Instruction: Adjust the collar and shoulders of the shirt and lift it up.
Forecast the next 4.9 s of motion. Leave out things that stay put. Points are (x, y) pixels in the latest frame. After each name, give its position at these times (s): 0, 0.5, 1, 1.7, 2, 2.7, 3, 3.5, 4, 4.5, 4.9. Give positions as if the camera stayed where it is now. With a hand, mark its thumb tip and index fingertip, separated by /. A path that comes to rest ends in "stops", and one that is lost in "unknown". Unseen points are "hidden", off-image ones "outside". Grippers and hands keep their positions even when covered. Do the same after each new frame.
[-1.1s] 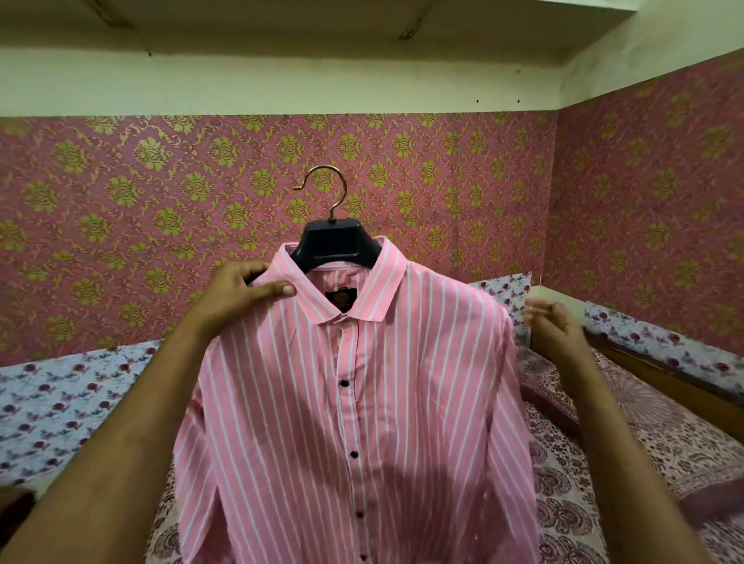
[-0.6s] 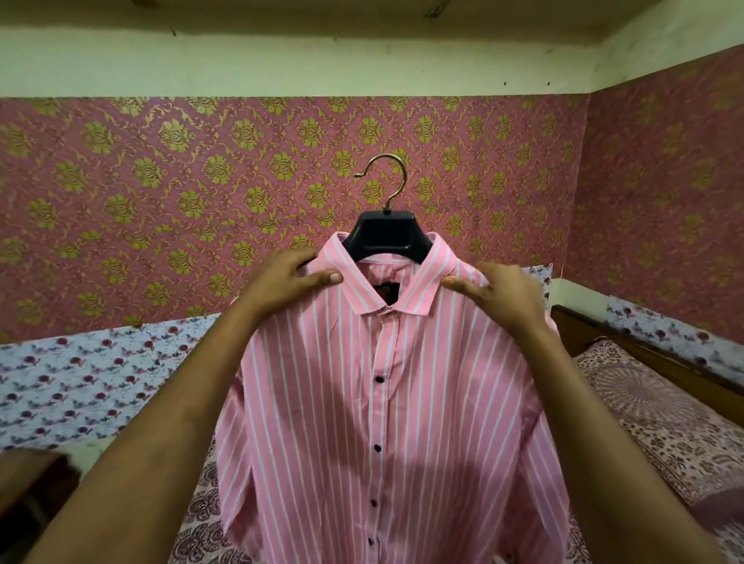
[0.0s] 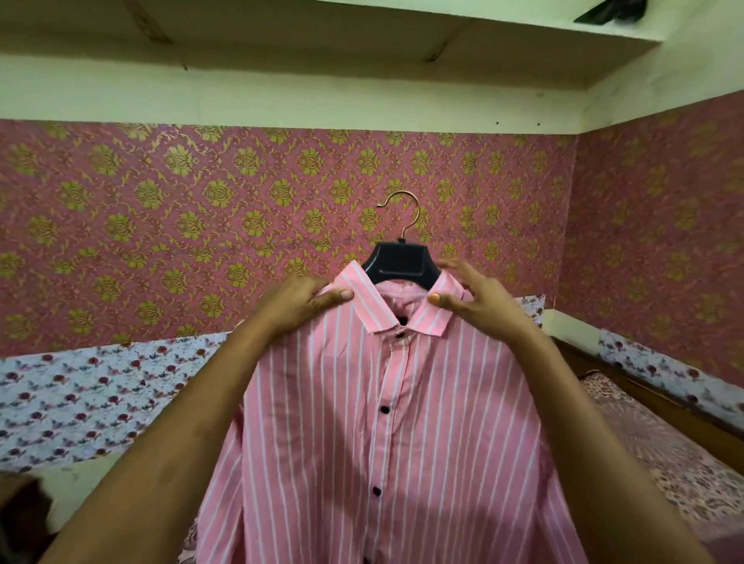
pink striped shirt on a black hanger: (386, 419) (426, 416) (437, 433) (406, 439) (417, 460) outside hidden hidden hidden hidden hidden
left hand: (352, 291)/(315, 307) (361, 287)/(362, 298) (366, 322)/(360, 324) (312, 343)/(330, 281) (344, 319)/(368, 310) outside unknown
right hand: (428, 296)/(436, 267) (467, 282)/(473, 268) (481, 292)/(485, 284) (462, 293)/(481, 276) (490, 306)/(524, 280) unknown

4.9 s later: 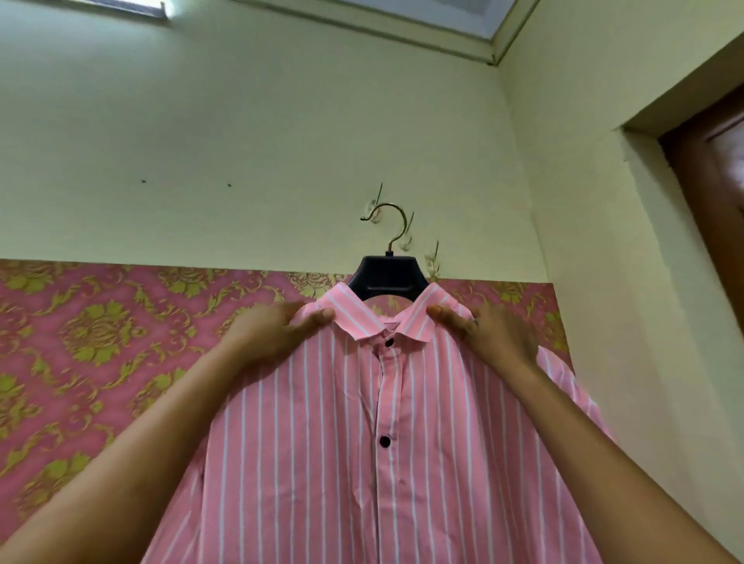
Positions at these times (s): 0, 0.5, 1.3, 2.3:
pink striped shirt on a black hanger: (384, 442) (373, 349) (374, 329) (375, 369)
left hand: (337, 311)/(304, 332) (348, 250)/(317, 260) (353, 233)/(318, 241) (335, 314)/(318, 284)
right hand: (427, 311)/(478, 339) (413, 252)/(444, 273) (404, 230)/(432, 241) (412, 329)/(425, 304)

